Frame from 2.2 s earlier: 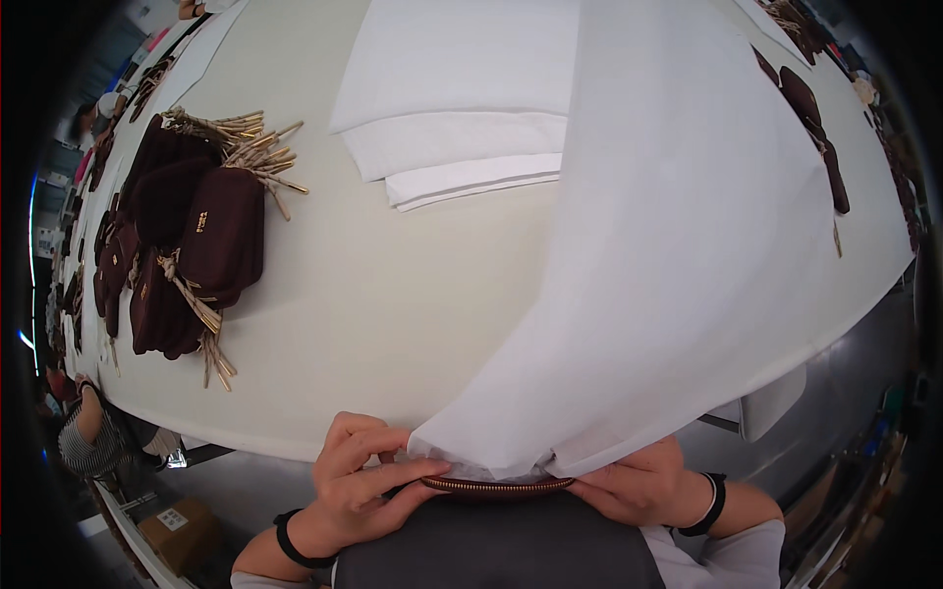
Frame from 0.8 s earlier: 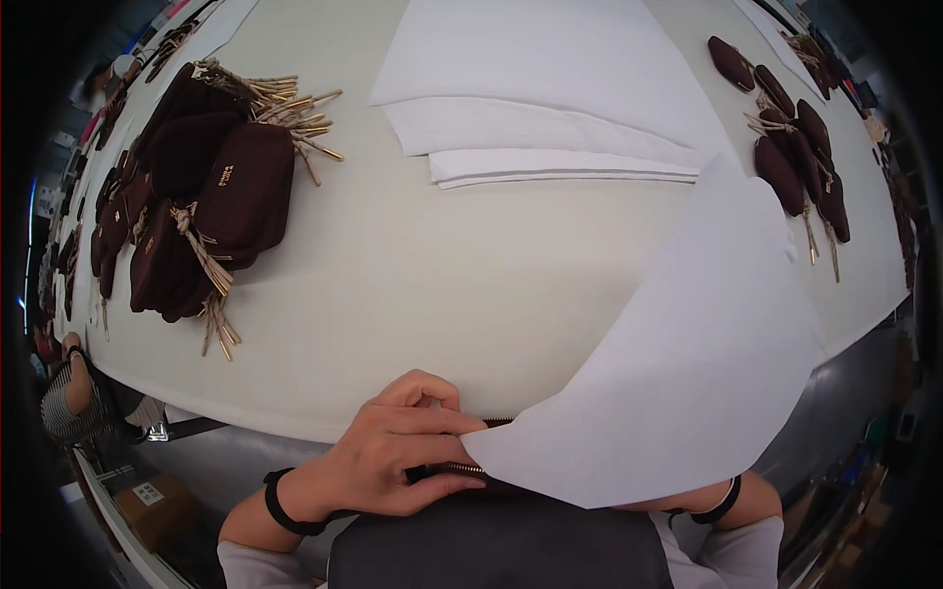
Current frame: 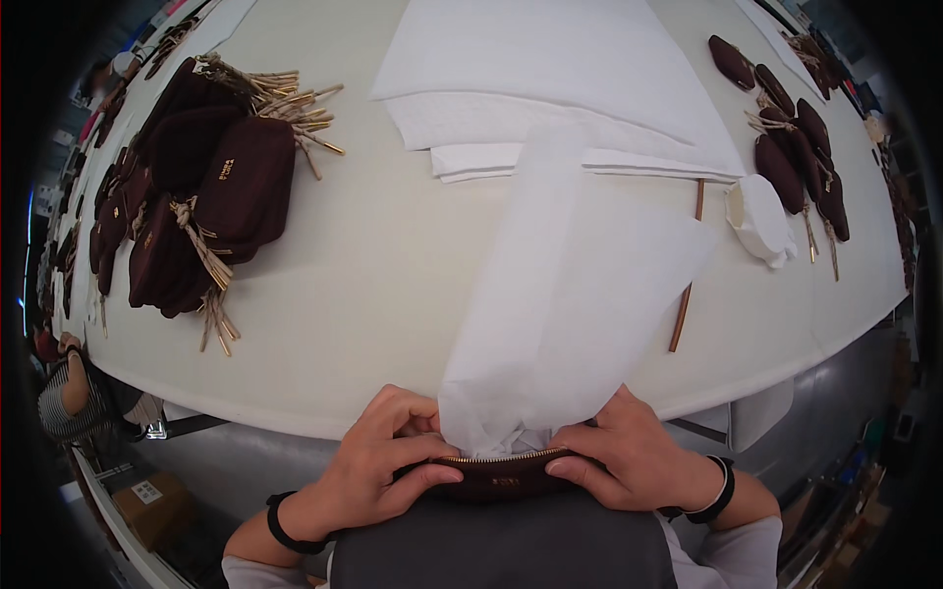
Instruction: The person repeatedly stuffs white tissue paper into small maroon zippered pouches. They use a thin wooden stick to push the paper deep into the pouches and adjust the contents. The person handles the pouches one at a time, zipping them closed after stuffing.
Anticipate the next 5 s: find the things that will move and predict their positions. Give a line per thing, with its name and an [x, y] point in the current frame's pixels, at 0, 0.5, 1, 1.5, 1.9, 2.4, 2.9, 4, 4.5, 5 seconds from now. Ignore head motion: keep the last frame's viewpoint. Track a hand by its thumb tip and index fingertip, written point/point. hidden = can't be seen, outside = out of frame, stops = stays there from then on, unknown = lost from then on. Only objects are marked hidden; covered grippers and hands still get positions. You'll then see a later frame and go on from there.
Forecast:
maroon zippered pouch: [502, 480] [501, 466] [504, 474] [505, 476] [503, 478] [505, 478] [507, 478] [507, 465] [507, 459] [506, 458]
white tissue paper sheet: [553, 317] [524, 322] [508, 346] [537, 368] [531, 393] [512, 397] [517, 424] [510, 443] [513, 428] [519, 436]
left hand: [460, 479]/[456, 454] [471, 475]/[471, 426] [464, 486]/[457, 448] [474, 483]/[471, 420] [479, 496]/[475, 448] [483, 492]/[486, 446] [502, 500]/[516, 446] [483, 478]/[484, 431] [484, 481]/[505, 431] [519, 479]/[552, 448]
right hand: [549, 470]/[551, 445] [550, 457]/[540, 420] [556, 463]/[551, 439] [557, 476]/[543, 436] [549, 470]/[532, 444] [556, 471]/[542, 423] [557, 470]/[536, 452] [558, 474]/[541, 429] [559, 461]/[531, 395] [546, 466]/[531, 424]

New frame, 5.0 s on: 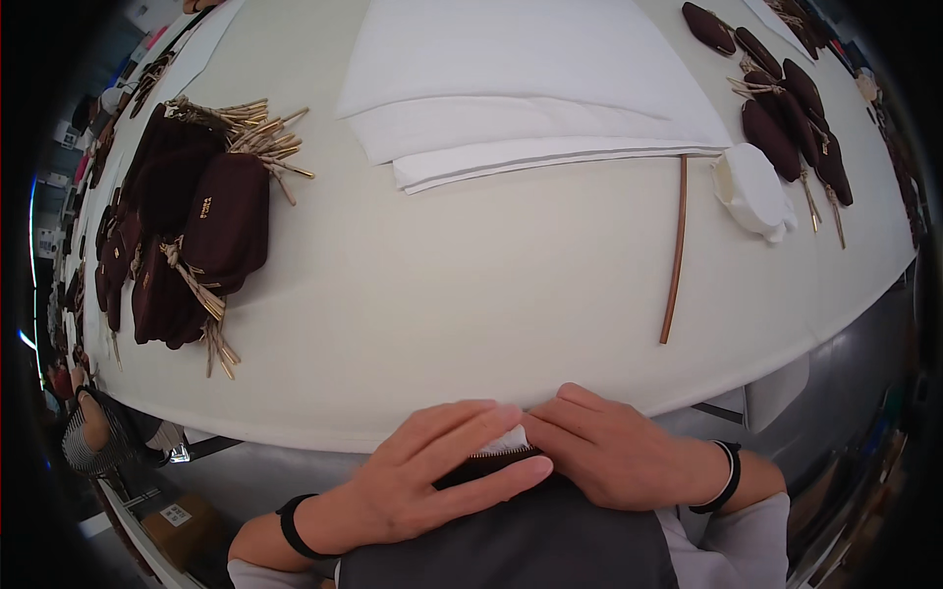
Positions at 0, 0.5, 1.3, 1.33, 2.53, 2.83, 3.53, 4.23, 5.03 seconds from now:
maroon zippered pouch: [494, 462] [529, 460] [486, 405] [486, 406] [492, 411] [489, 429] [495, 436] [495, 433] [500, 438]
white tissue paper sheet: [505, 440] [531, 434] hidden hidden hidden [503, 395] [500, 393] hidden hidden
left hand: [509, 482]/[533, 454] [507, 471]/[527, 422] [489, 344]/[495, 346] [489, 343]/[496, 347] [504, 362]/[505, 352] [497, 403]/[486, 380] [507, 432]/[490, 393] [522, 399]/[516, 378] [530, 390]/[519, 388]
right hand: [538, 468]/[518, 427] [551, 465]/[542, 423] [523, 374]/[534, 351] [522, 376]/[536, 354] [530, 379]/[527, 367] [526, 411]/[523, 394] [523, 417]/[526, 395] [536, 405]/[535, 393] [547, 438]/[550, 426]

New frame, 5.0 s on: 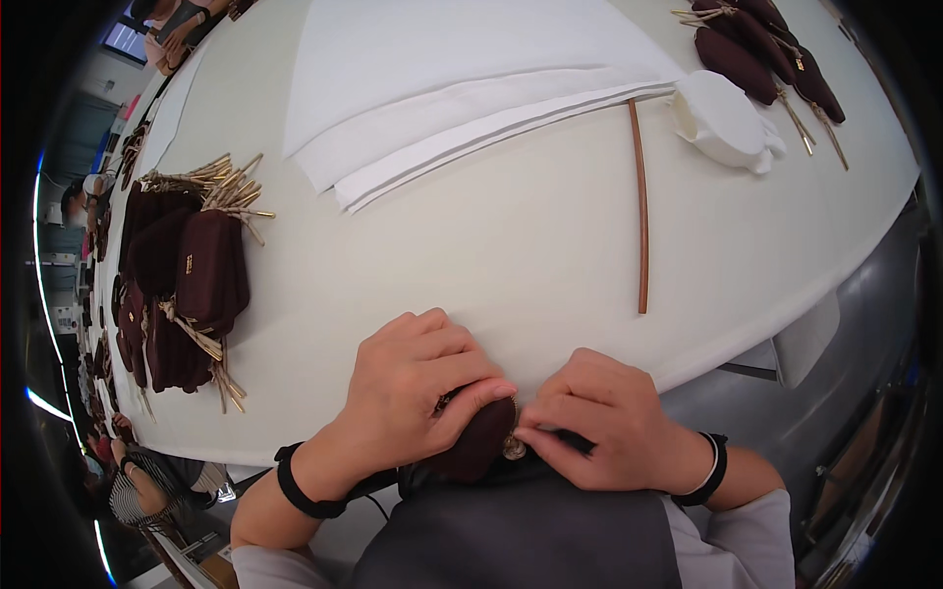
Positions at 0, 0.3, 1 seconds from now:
right hand: [525, 433]/[522, 420] [504, 471]/[473, 439] [514, 451]/[541, 425]

